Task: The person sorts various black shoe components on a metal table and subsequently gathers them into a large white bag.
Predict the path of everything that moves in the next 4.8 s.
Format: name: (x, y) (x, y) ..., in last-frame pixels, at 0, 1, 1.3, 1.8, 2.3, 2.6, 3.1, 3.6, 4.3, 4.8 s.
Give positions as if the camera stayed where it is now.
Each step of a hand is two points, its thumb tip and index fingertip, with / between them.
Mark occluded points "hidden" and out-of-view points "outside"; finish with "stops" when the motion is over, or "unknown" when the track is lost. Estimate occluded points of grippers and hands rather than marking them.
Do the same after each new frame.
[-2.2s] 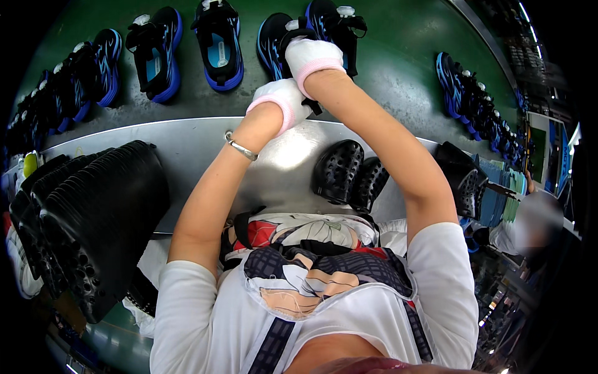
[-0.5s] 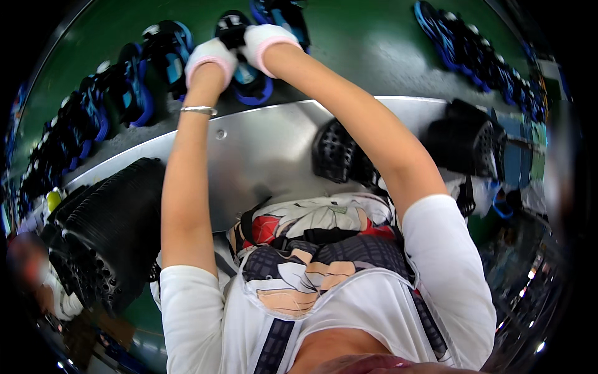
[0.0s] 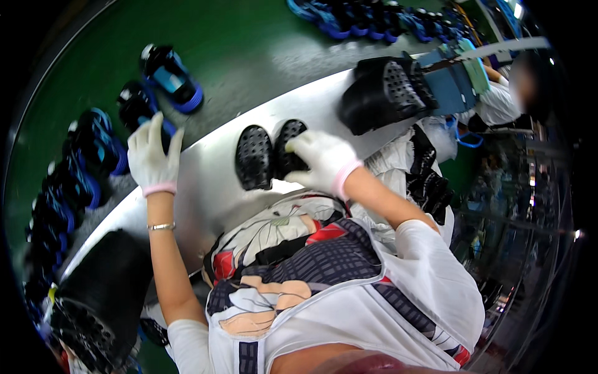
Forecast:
black and blue sneaker: (173, 79) (173, 79) (173, 79) (173, 79) (143, 102) (141, 100) (133, 106) (147, 108) (143, 112) (140, 111)
black and blue sneaker: (313, 14) (313, 14) (313, 14) (313, 14) (313, 14) (313, 14) (313, 14) (284, 17) (245, 28) (191, 78)
black and blue sneaker: hidden (317, 11) (317, 11) (317, 11) (317, 11) (317, 11) (317, 11) (319, 15) (286, 43) (233, 48)
black perforated shoe insert: (291, 145) (202, 131) (186, 131) (182, 128) (162, 107) hidden hidden hidden hidden hidden
left hand: (165, 127)/(154, 114) (156, 125)/(196, 106) (161, 136)/(189, 111) (175, 139)/(167, 125) (188, 120)/(180, 117) (187, 121)/(182, 125) (183, 134)/(176, 133) (174, 125)/(166, 129) (169, 130)/(158, 127) (167, 123)/(151, 117)
right hand: (291, 171)/(294, 150) (236, 172)/(231, 143) (219, 167)/(229, 144) (203, 145)/(220, 135) (170, 97)/(188, 85) (151, 112)/(159, 104) (124, 112)/(139, 114) (287, 1)/outside (264, 27)/(276, 25) (226, 74)/(229, 64)

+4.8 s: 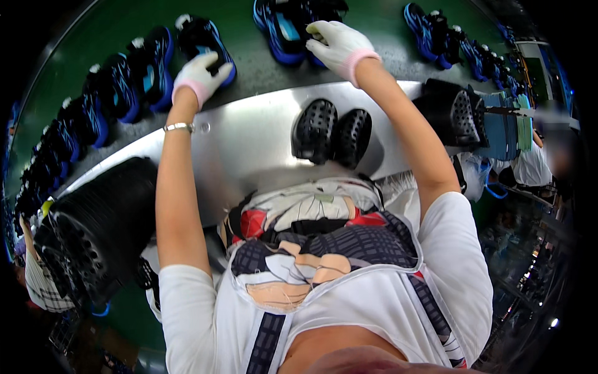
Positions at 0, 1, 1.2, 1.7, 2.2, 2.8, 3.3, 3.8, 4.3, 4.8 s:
black and blue sneaker: (206, 47) (189, 56) stops
black and blue sneaker: (278, 30) (278, 30) (278, 30) (278, 30) (278, 30) (258, 17) (251, 20) (251, 24) (245, 29) (233, 35)
black and blue sneaker: (322, 21) (306, 36) stops
black perforated shoe insert: (315, 129) (319, 123) (321, 123) (330, 123) (290, 97) (280, 24) hidden hidden hidden hidden
black perforated shoe insert: (352, 137) (352, 137) (352, 137) (352, 137) (352, 137) (352, 137) (352, 137) (352, 137) (352, 137) (369, 129)
left hand: (230, 67)/(214, 56) (282, 104)/(278, 90) (285, 105)/(281, 92) (287, 101)/(288, 93) (272, 63)/(287, 71) (285, 58)/(281, 44) (274, 63)/(276, 57) (274, 64)/(274, 60) (269, 53)/(257, 49) (283, 59)/(280, 36)
right hand: (311, 42)/(315, 34) (322, 157)/(330, 139) (325, 156)/(333, 138) (333, 159)/(340, 134) (298, 123)/(310, 102) (294, 24)/(311, 21) (272, 30)/(274, 26) (269, 23)/(266, 17) (356, 95)/(359, 94) (361, 156)/(370, 138)

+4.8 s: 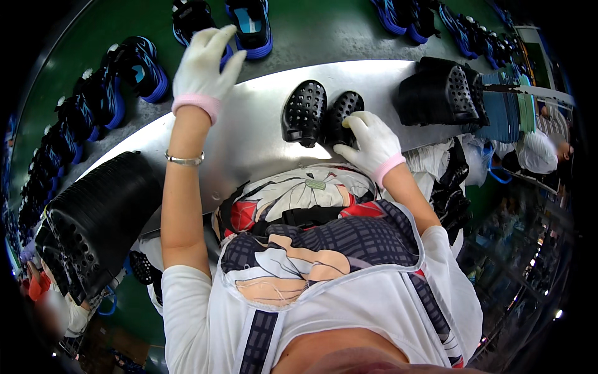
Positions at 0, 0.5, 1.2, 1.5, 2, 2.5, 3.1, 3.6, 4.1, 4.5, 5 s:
black and blue sneaker: (250, 26) (250, 26) (250, 26) (227, 16) (233, 21) (229, 19) (227, 30) (220, 30) (214, 30) (202, 33) (202, 33)
black and blue sneaker: (390, 13) (390, 13) (390, 13) (390, 13) (390, 13) (390, 13) (366, 8) (265, 22) (255, 29) stops
black and blue sneaker: (420, 21) (420, 21) (420, 21) (420, 21) (420, 21) (420, 21) (395, 10) (301, 19) (285, 19) stops
black perforated shoe insert: (344, 117) (291, 101) (234, 52) (248, 30) (239, 17) hidden hidden hidden hidden hidden hidden
black perforated shoe insert: (305, 112) (305, 112) (305, 112) (305, 112) (305, 112) (305, 112) (305, 112) (305, 112) (307, 110) (311, 109) (267, 91)
left hand: (238, 52)/(232, 28) (277, 69)/(313, 80) (246, 53)/(249, 46) (252, 56)/(243, 43) (268, 55)/(262, 54) (264, 60)/(254, 61) (254, 61)/(238, 60) (250, 56)/(233, 52) (238, 50)/(223, 36) (235, 58)/(223, 38) (228, 50)/(257, 49)
right hand: (341, 148)/(350, 126) (317, 149)/(316, 109) (265, 82)/(288, 75) (277, 43)/(300, 44) (242, 25)/(261, 19) (230, 33)/(232, 27) (390, 15)/(399, 19) (293, 18)/(305, 15) (314, 143)/(319, 112) (323, 141)/(330, 121) (288, 116)/(289, 77)

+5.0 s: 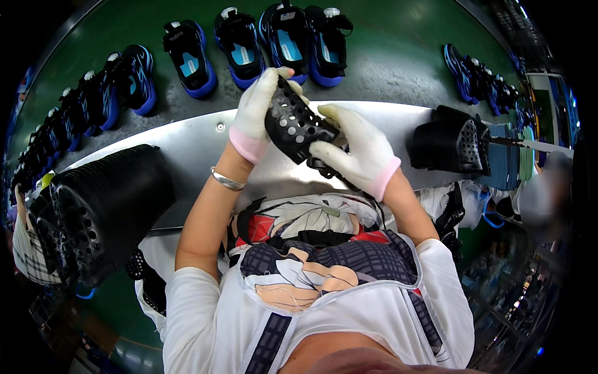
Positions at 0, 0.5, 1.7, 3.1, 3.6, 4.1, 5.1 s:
black and blue sneaker: (283, 39) (283, 39) (259, 44) (241, 47) stops
black and blue sneaker: (327, 45) (327, 45) (327, 45) (327, 45) (327, 45) (327, 45) (277, 42)
black perforated shoe insert: (297, 122) (306, 65) hidden hidden hidden hidden hidden
black perforated shoe insert: (363, 163) (363, 163) (363, 163) (369, 161) (330, 120) (304, 87) (300, 49)
left hand: (266, 71)/(292, 75) (282, 67)/(285, 61) (283, 88)/(280, 84) (281, 70)/(276, 47) (318, 91)/(340, 104) (300, 78)/(304, 81) (313, 84)/(306, 80)
right hand: (315, 151)/(321, 112) (316, 80)/(338, 80) (283, 58)/(280, 52) (364, 183)/(375, 169) (347, 168)/(353, 139) (320, 123)/(332, 109) (300, 48)/(325, 53)

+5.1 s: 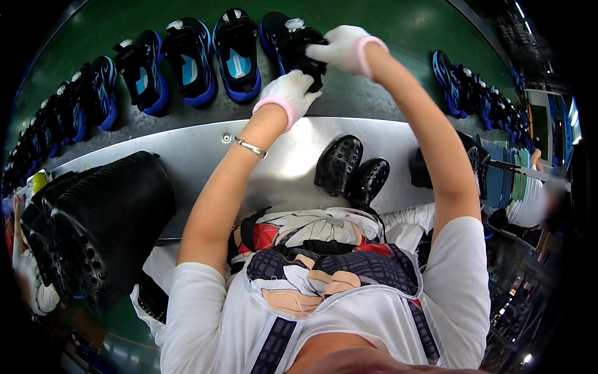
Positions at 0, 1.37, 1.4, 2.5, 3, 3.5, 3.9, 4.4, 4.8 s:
black and blue sneaker: (283, 45) (288, 57) (289, 57) (280, 55) (278, 51) (271, 61) stops
black and blue sneaker: (447, 82) (445, 73) (445, 72) (343, 50) (317, 62) (317, 62) (317, 62) (317, 62) (292, 48)
black and blue sneaker: (465, 91) (465, 91) (471, 95) (375, 70) (363, 77) stops
black perforated shoe insert: (338, 164) (338, 164) (338, 164) (338, 164) (347, 152) (350, 140) (323, 107) (334, 81) (314, 56)
left hand: (316, 92)/(308, 86) (300, 93)/(283, 79) (299, 94)/(283, 80) (291, 92)/(276, 79) (288, 82)/(273, 65) (329, 89)/(324, 83) (330, 76)/(336, 78) (312, 91)/(307, 76) (315, 91)/(310, 82)
right hand: (308, 54)/(333, 59) (437, 47)/(442, 46) (446, 56)/(453, 56) (363, 50)/(367, 48) (349, 180)/(361, 153) (365, 182)/(375, 148) (347, 139)/(351, 109) (351, 103)/(364, 100) (329, 61)/(336, 56)

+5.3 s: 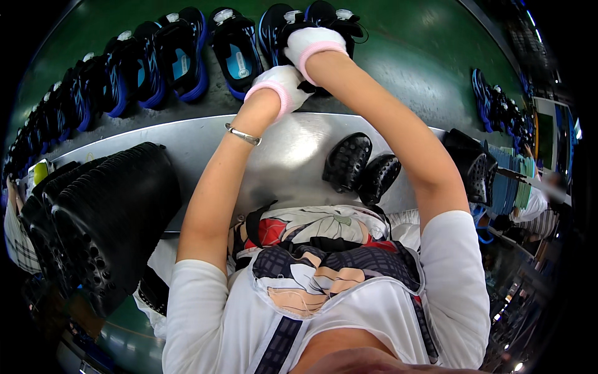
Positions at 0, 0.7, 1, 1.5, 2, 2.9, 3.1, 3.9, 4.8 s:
black and blue sneaker: (276, 39) (272, 41) (269, 42) (259, 34) (250, 49) stops
black and blue sneaker: (336, 30) (336, 30) (336, 30) (336, 30) (336, 30) (336, 30) (299, 46) (283, 45) (285, 46)
black perforated shoe insert: (378, 179) (378, 179) (374, 176) (378, 172) (361, 142) (329, 100) (339, 87) hidden hidden
left hand: (310, 89)/(299, 88) (299, 86)/(287, 80) (291, 76)/(277, 64) (309, 70)/(306, 59) (353, 94)/(359, 95) (327, 84)/(321, 85) (331, 104)/(323, 86) (319, 100)/(307, 94) (292, 85)/(271, 79)
right hand: (297, 54)/(300, 53) (302, 62)/(311, 65) (374, 178)/(386, 162) (373, 192)/(383, 180) (374, 183)/(381, 162) (345, 122)/(357, 118) (359, 95)/(369, 92) (293, 65)/(293, 58) (475, 76)/(480, 79)

